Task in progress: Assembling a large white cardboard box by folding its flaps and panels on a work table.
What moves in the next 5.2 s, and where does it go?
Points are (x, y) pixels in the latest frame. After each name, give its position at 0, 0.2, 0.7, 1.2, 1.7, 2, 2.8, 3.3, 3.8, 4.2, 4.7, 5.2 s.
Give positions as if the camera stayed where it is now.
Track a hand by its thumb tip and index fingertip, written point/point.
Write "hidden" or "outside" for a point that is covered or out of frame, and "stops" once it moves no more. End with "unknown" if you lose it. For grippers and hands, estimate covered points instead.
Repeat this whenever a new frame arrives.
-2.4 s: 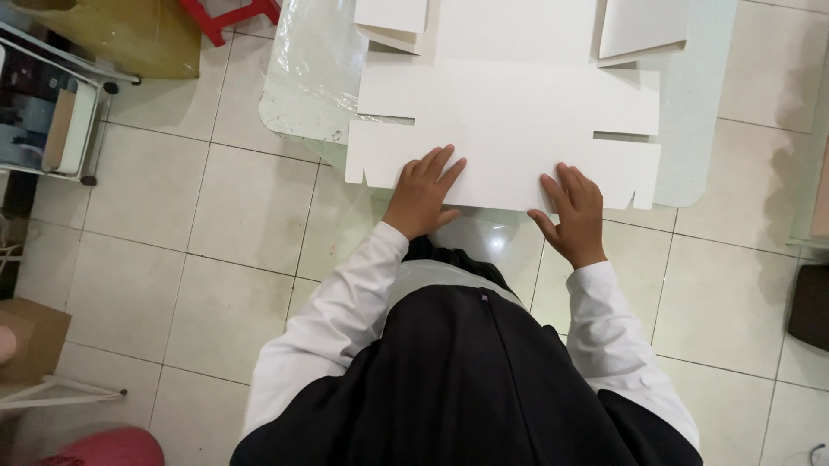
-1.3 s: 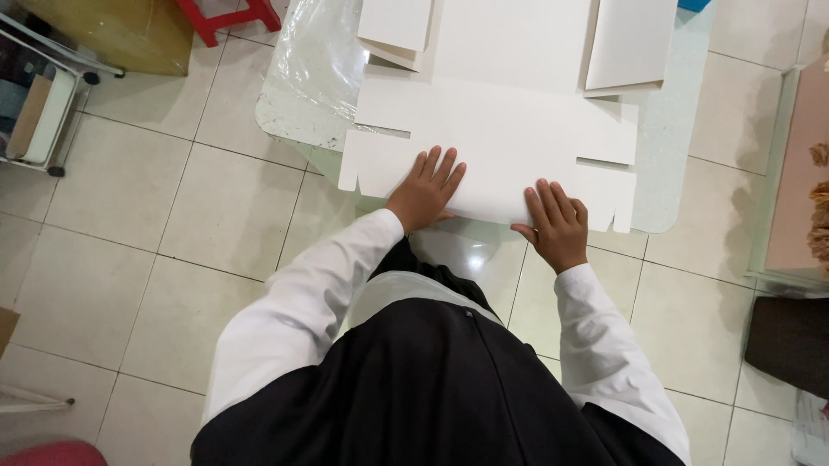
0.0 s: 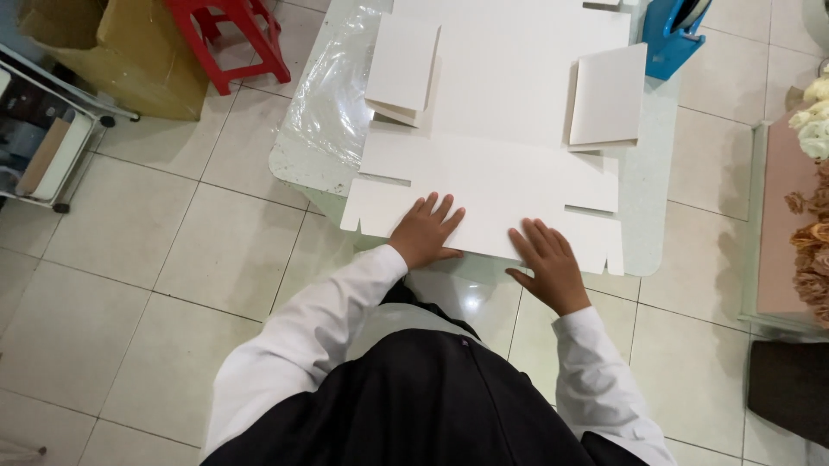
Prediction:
large white cardboard box blank: (499, 91) (499, 106) (499, 89) (509, 66) (509, 70) (513, 73) (510, 88) stops
left hand: (462, 254)/(464, 211) (476, 264)/(468, 222) (429, 186)/(425, 192) (352, 154)/(383, 143) (382, 145)/(370, 137) (386, 164)/(402, 128) (485, 203)/(486, 169) (488, 209)/(482, 170) (487, 221)/(482, 168) (481, 228)/(481, 170) (483, 225)/(481, 169) (490, 189)/(488, 177)
right hand: (509, 267)/(510, 232) (560, 262)/(549, 244) (576, 266)/(553, 245) (579, 169)/(594, 185) (562, 158)/(582, 159) (545, 178)/(555, 175) (531, 185)/(545, 173) (534, 190)/(550, 170) (488, 178)/(509, 158) (486, 174)/(504, 156) (515, 173)/(513, 160) (537, 255)/(527, 270)

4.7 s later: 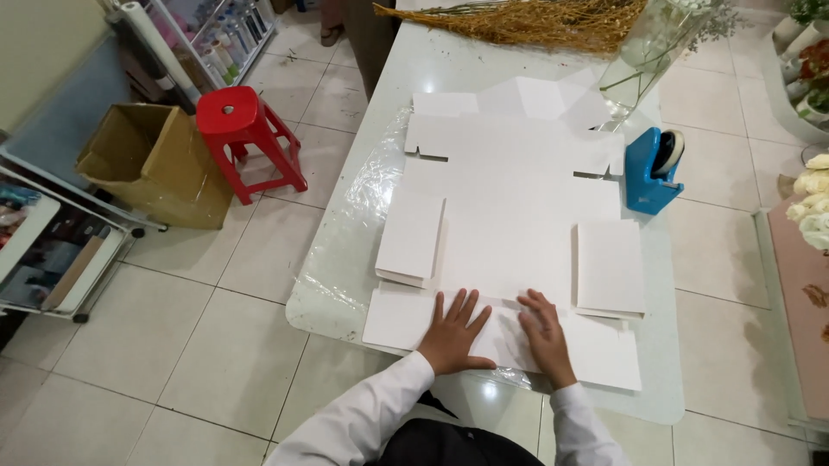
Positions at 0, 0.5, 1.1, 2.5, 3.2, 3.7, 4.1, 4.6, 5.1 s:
large white cardboard box blank: (508, 233) (509, 240) (507, 239) (514, 233) (521, 233) (525, 242) (528, 238) (528, 248) (523, 247)
left hand: (495, 367)/(488, 307) (499, 334)/(496, 323) (501, 321)/(496, 329) (400, 314)/(368, 288) (425, 328)/(418, 321) (449, 336)/(426, 334) (449, 368)/(429, 363) (498, 366)/(503, 355) (520, 374)/(523, 343)
right hand: (522, 315)/(519, 300) (554, 402)/(545, 417) (574, 374)/(598, 360) (611, 353)/(616, 349) (624, 332)/(624, 344) (614, 357)/(616, 370) (607, 358)/(611, 372) (605, 361)/(608, 375) (596, 366)/(597, 373)

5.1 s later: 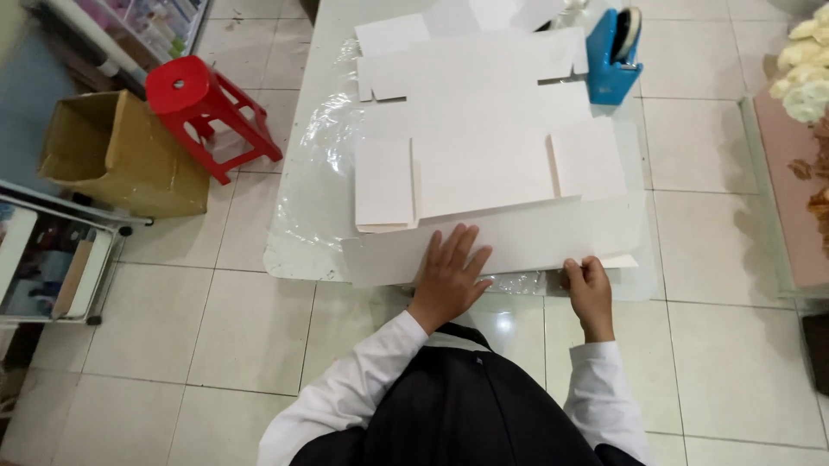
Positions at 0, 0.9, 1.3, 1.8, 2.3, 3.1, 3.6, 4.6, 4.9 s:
left hand: (492, 278)/(490, 248) (489, 289)/(473, 221) (493, 256)/(463, 226) (496, 257)/(465, 230) (500, 256)/(472, 231) (498, 252)/(467, 229) (493, 252)/(465, 231) (487, 249)/(468, 226) (486, 249)/(468, 225)
right hand: (570, 262)/(571, 269) (566, 272)/(565, 276) (575, 285)/(602, 279) (495, 315)/(497, 284) (486, 316)/(493, 282) (482, 317)/(491, 281) (475, 319)/(491, 278) (459, 311)/(452, 292) (514, 288)/(520, 274)

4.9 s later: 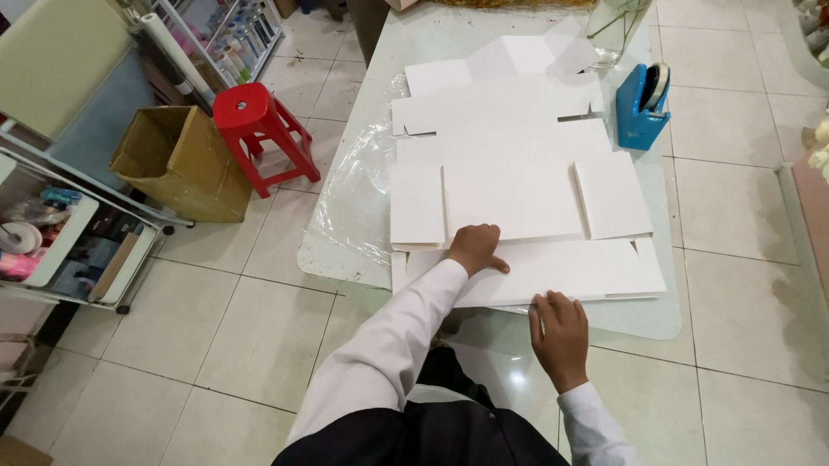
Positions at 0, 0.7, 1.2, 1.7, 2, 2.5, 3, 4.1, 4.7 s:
left hand: (506, 270)/(490, 247) (506, 271)/(488, 246) (508, 270)/(484, 245) (506, 266)/(487, 244) (506, 266)/(488, 243) (506, 265)/(486, 243) (508, 267)/(489, 245) (517, 269)/(491, 244) (411, 329)/(359, 311)
right hand: (531, 312)/(537, 299) (529, 312)/(541, 300) (488, 322)/(500, 298) (490, 326)/(494, 300) (530, 313)/(551, 294) (523, 328)/(548, 297) (480, 333)/(492, 302) (600, 319)/(623, 301) (653, 318)/(690, 303)

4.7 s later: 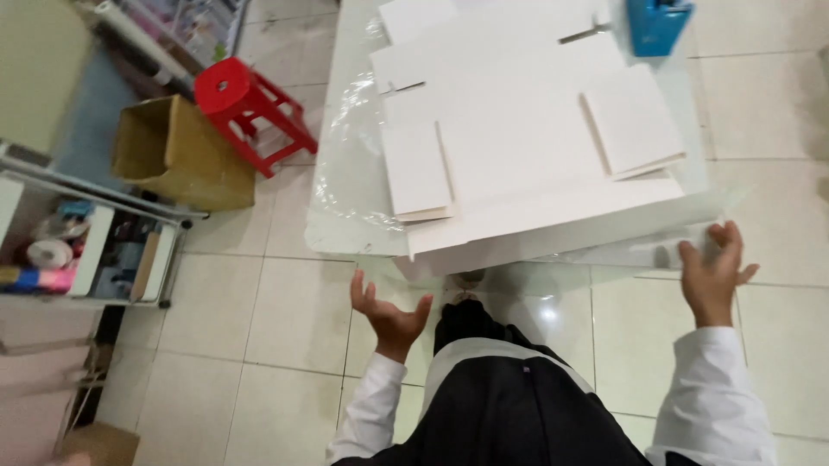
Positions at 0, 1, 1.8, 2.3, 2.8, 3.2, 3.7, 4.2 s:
large white cardboard box blank: (516, 129) (498, 169) (495, 168) (498, 164) (498, 165) (495, 166) (490, 165) (489, 161)
left hand: (429, 294)/(372, 284) (391, 282)/(377, 260) (527, 233)/(503, 197) (526, 236)/(499, 200) (568, 232)/(555, 221) (605, 211)/(589, 200) (610, 235)/(603, 209) (610, 251)/(601, 211)
right hand: (685, 246)/(727, 224) (690, 262)/(706, 264) (619, 252)/(645, 242) (602, 259)/(628, 251) (602, 257)/(627, 247) (603, 257)/(631, 243) (602, 259)/(634, 247) (605, 260)/(628, 245)

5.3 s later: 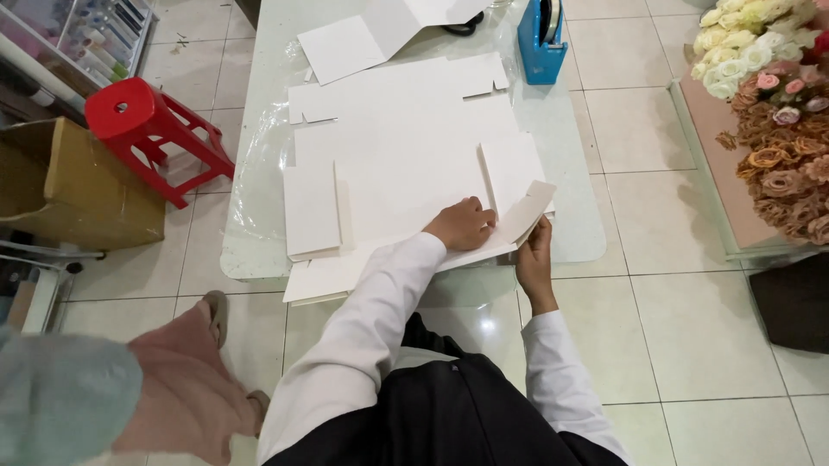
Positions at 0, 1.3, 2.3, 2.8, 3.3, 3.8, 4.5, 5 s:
large white cardboard box blank: (408, 171) (425, 167) (419, 163) (415, 161) (418, 162) (415, 165) stops
left hand: (489, 229)/(490, 228) (518, 183)/(499, 224) (527, 233)/(489, 232) (515, 229)/(485, 219) (513, 227)/(487, 217) (513, 224)/(488, 220) (516, 237)/(487, 219) (502, 233)/(479, 189)
right hand: (521, 234)/(532, 206) (491, 252)/(493, 217) (494, 244)/(497, 235) (511, 231)/(508, 214) (514, 224)/(516, 209) (509, 220)/(515, 214) (509, 214)/(505, 200) (496, 215)/(495, 191)

